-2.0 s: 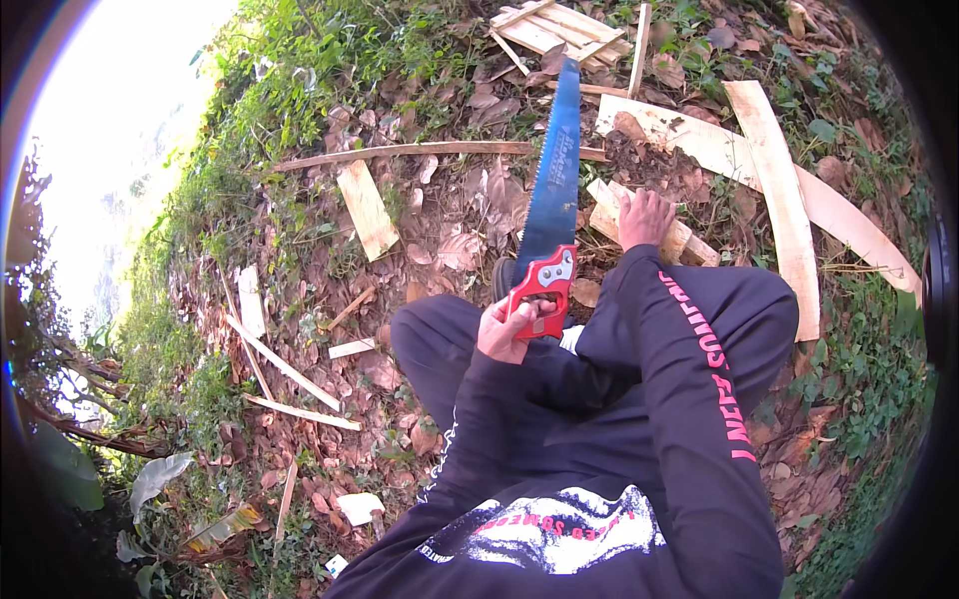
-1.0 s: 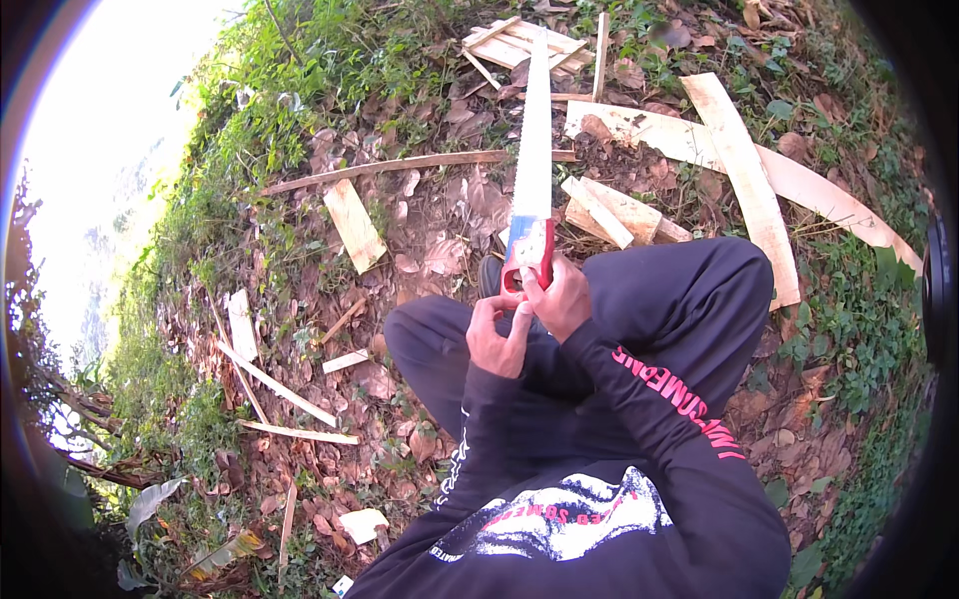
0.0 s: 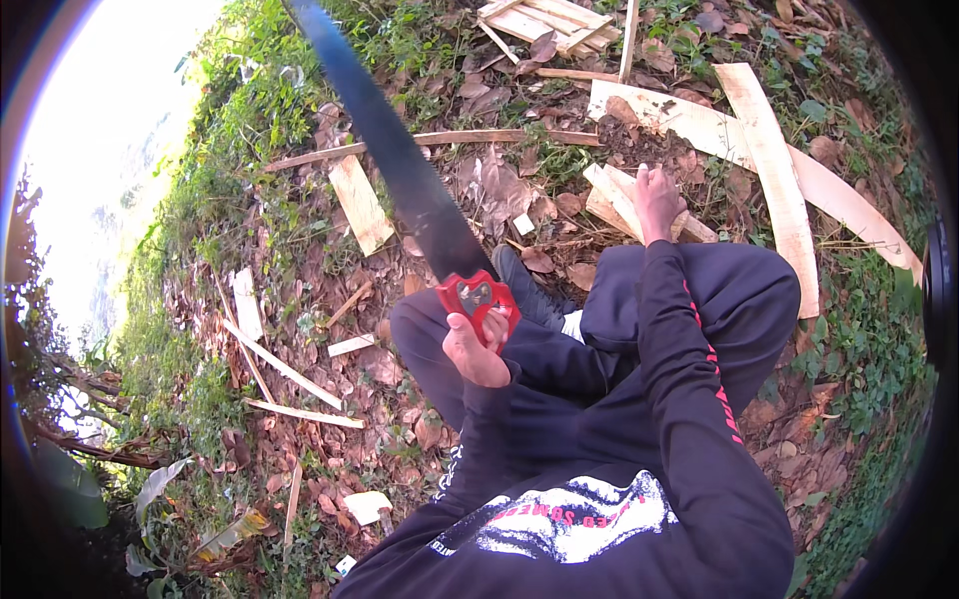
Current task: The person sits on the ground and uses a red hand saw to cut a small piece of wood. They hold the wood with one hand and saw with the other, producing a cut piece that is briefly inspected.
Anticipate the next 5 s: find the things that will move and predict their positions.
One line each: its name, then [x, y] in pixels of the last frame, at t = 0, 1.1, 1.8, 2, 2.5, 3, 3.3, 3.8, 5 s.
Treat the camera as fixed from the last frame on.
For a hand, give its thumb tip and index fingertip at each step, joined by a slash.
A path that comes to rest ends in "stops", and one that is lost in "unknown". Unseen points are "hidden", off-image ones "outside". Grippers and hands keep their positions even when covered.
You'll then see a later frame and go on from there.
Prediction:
hand saw with red handle: [420, 195] [574, 156] [582, 131] [575, 174] [577, 166] [585, 134] [569, 183] [573, 172] [577, 169]
short narrow wooden slat: [619, 201] [587, 156] [590, 155] stops
left hand: [444, 319]/[487, 335] [562, 191]/[568, 219] [578, 176]/[569, 203] [567, 206]/[563, 235] [567, 198]/[559, 225] [580, 166]/[571, 194] [557, 216]/[548, 247] [571, 250]/[563, 226] [573, 232]/[568, 229]
right hand: [642, 168]/[649, 178] [603, 140]/[608, 152] stops

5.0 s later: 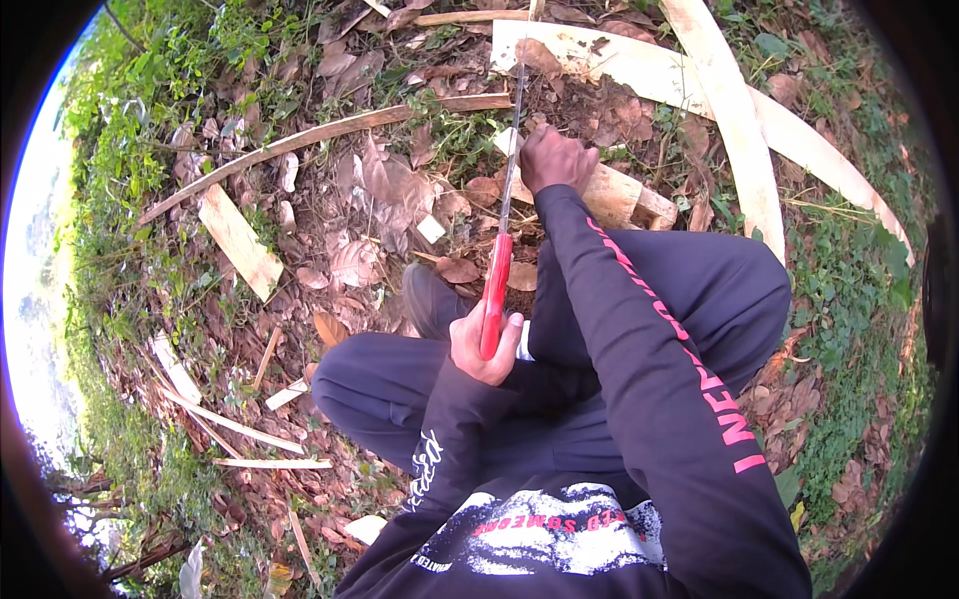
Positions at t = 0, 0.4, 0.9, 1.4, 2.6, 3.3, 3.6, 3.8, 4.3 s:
hand saw with red handle: [506, 207] [500, 196] [493, 204] [503, 145] [495, 287] [506, 252] [488, 280] [488, 280] [495, 253]
short narrow wooden slat: [515, 148] [527, 146] [520, 148] [521, 144] [540, 173] [538, 159] [527, 177] [524, 168] [532, 165]
left hand: [517, 314]/[507, 308] [517, 303]/[502, 315] [505, 312]/[494, 320] [516, 248]/[508, 247] [501, 386]/[492, 389] [512, 368]/[507, 363] [489, 378]/[484, 374] [491, 386]/[488, 380] [499, 357]/[498, 347]
right hand: [540, 127]/[541, 151] [541, 115]/[548, 138] [541, 135]/[549, 161] [547, 137]/[549, 159] [536, 249]/[563, 158] [530, 217]/[552, 150] [527, 228]/[519, 159] [524, 217]/[518, 151] [531, 218]/[521, 151]

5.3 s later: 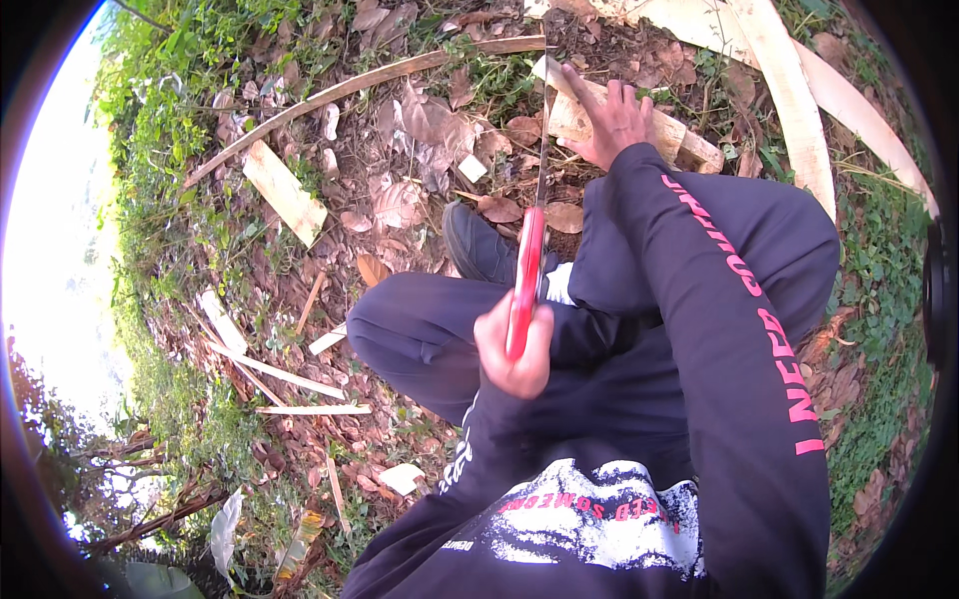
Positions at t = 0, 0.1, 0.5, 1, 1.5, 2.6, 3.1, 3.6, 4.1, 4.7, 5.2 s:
hand saw with red handle: [541, 180] [547, 116] [554, 115] [554, 162] [550, 214] [555, 195] [536, 216] [493, 209] [487, 276] [494, 211] [524, 246]
short narrow wooden slat: [574, 90] [575, 83] [578, 85] [581, 93] [582, 92] [579, 94] [568, 95] [567, 107] [574, 116] [579, 112] [575, 97]
left hand: [545, 308]/[545, 302] [558, 237]/[557, 243] [562, 241]/[560, 245] [560, 294]/[561, 296] [544, 350]/[546, 328] [551, 331]/[556, 333] [533, 363]/[536, 339] [523, 312]/[523, 319] [512, 381]/[515, 376] [517, 307]/[513, 317] [521, 373]/[524, 337]
right hand: [574, 138]/[564, 69] [575, 130]/[566, 58] [577, 131]/[569, 61] [580, 138]/[571, 68] [582, 134]/[575, 65] [579, 132]/[570, 66] [569, 138]/[557, 73] [559, 155]/[545, 90] [566, 164]/[554, 102] [571, 159]/[556, 93] [571, 142]/[562, 76]

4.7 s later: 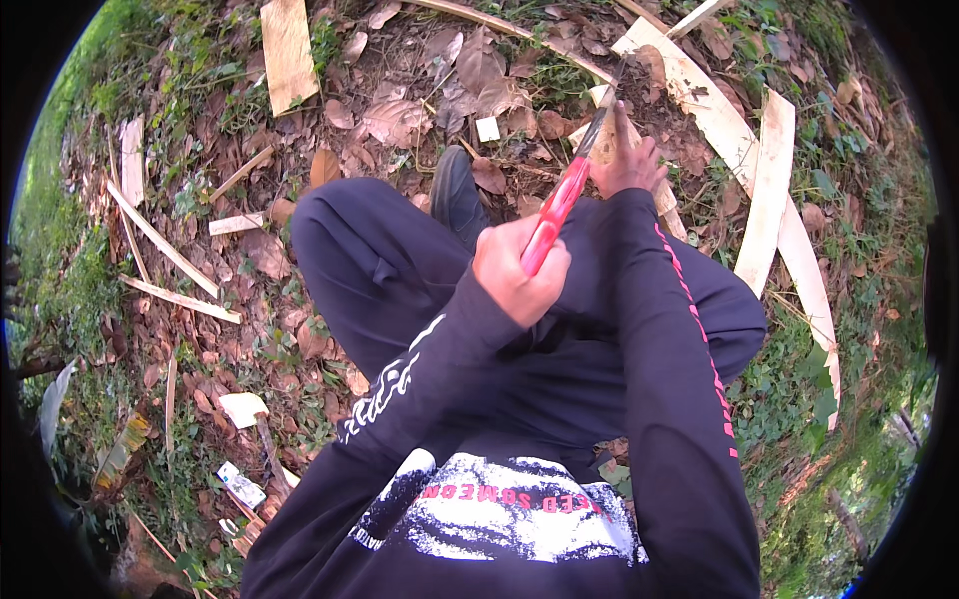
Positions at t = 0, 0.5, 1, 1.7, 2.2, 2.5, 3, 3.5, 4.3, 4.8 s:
hand saw with red handle: [584, 150] [586, 195] [638, 144] [649, 166] [666, 138] [663, 129] [622, 168] [580, 189] [550, 141] [552, 137]
short narrow wooden slat: [623, 127] [628, 115] [634, 118] [647, 114] [647, 117] [644, 121] [630, 116] [607, 116] [609, 119] [615, 122]
left hand: [555, 247]/[542, 257] [539, 316]/[549, 281] [601, 244]/[595, 248] [602, 283]/[598, 292] [621, 231]/[616, 240] [617, 216]/[610, 231] [588, 276]/[589, 280] [549, 309]/[548, 306] [520, 246]/[518, 249] [535, 231]/[534, 233]
right hand: [588, 160]/[618, 102] [598, 146]/[633, 94] [609, 146]/[645, 92] [627, 145]/[657, 93] [624, 149]/[652, 98] [619, 151]/[650, 98] [605, 146]/[636, 94] [578, 149]/[604, 93] stops

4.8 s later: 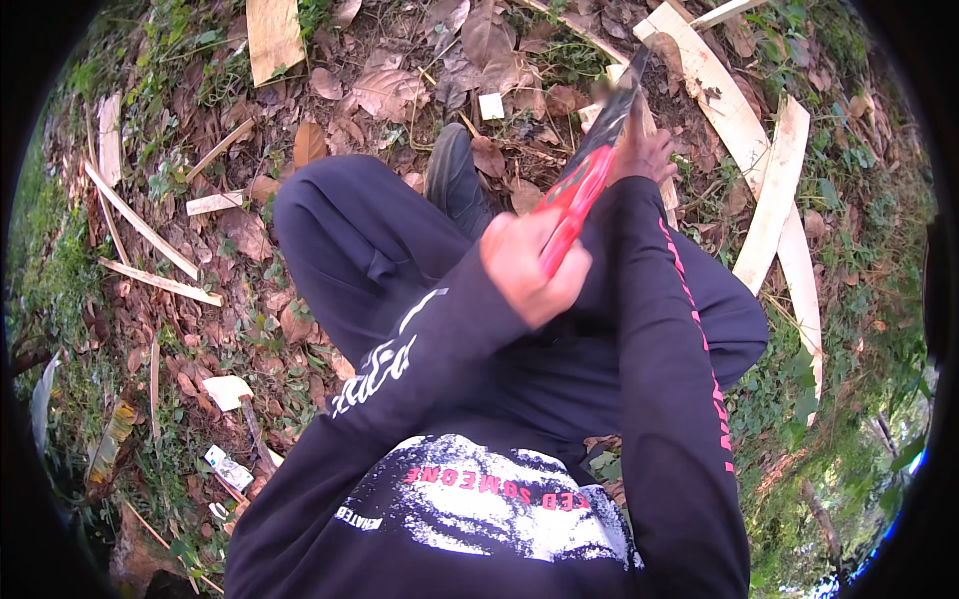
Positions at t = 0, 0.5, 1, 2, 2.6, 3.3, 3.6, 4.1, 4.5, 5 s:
hand saw with red handle: [599, 138] [578, 180] [596, 139] [608, 117] [607, 116] [654, 139] [640, 181] [677, 147] [682, 131] [651, 180]
short narrow wooden slat: [641, 115] [641, 115] [636, 114] [643, 112] [647, 97] [658, 100] stops
left hand: [570, 243]/[567, 243] [537, 298]/[539, 292] [560, 247]/[549, 254] [568, 229]/[560, 233] [564, 239]/[559, 244] [604, 273]/[599, 272] [603, 296]/[598, 297] [623, 272]/[620, 275] [619, 262]/[613, 266] [613, 288]/[607, 294]
right hand: [594, 136]/[637, 88] [596, 139]/[639, 89] [590, 134]/[631, 85] [594, 130]/[634, 83] [602, 119]/[642, 71] [626, 121]/[672, 74] stops

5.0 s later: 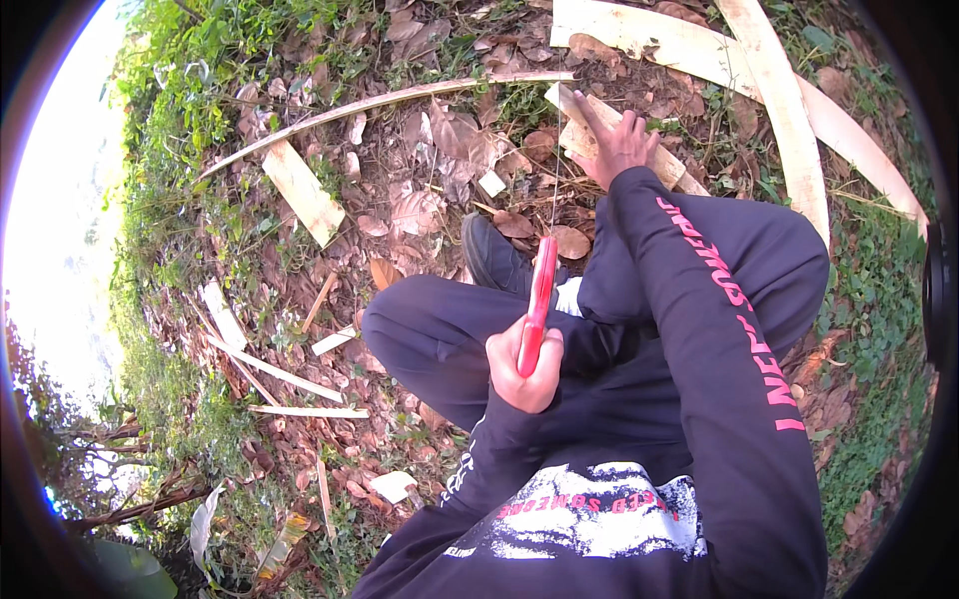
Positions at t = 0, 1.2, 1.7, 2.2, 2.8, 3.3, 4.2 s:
hand saw with red handle: [551, 222] [562, 201] [556, 166] [546, 228] [538, 284] [426, 446] [340, 384]
short narrow wooden slat: [586, 115] [588, 118] [588, 115] [594, 129] [605, 126] [661, 104] [700, 130]
left hand: [559, 316]/[557, 322] [568, 317]/[567, 325] [554, 280]/[554, 285] [543, 335]/[542, 340] [499, 417]/[498, 407] [284, 574]/[317, 524] [283, 536]/[329, 525]
right hand: [580, 153]/[574, 95] [578, 160]/[579, 100] [580, 153]/[578, 93] [581, 162]/[579, 100] [595, 154]/[604, 105] [675, 124]/[681, 106] [693, 163]/[707, 141]

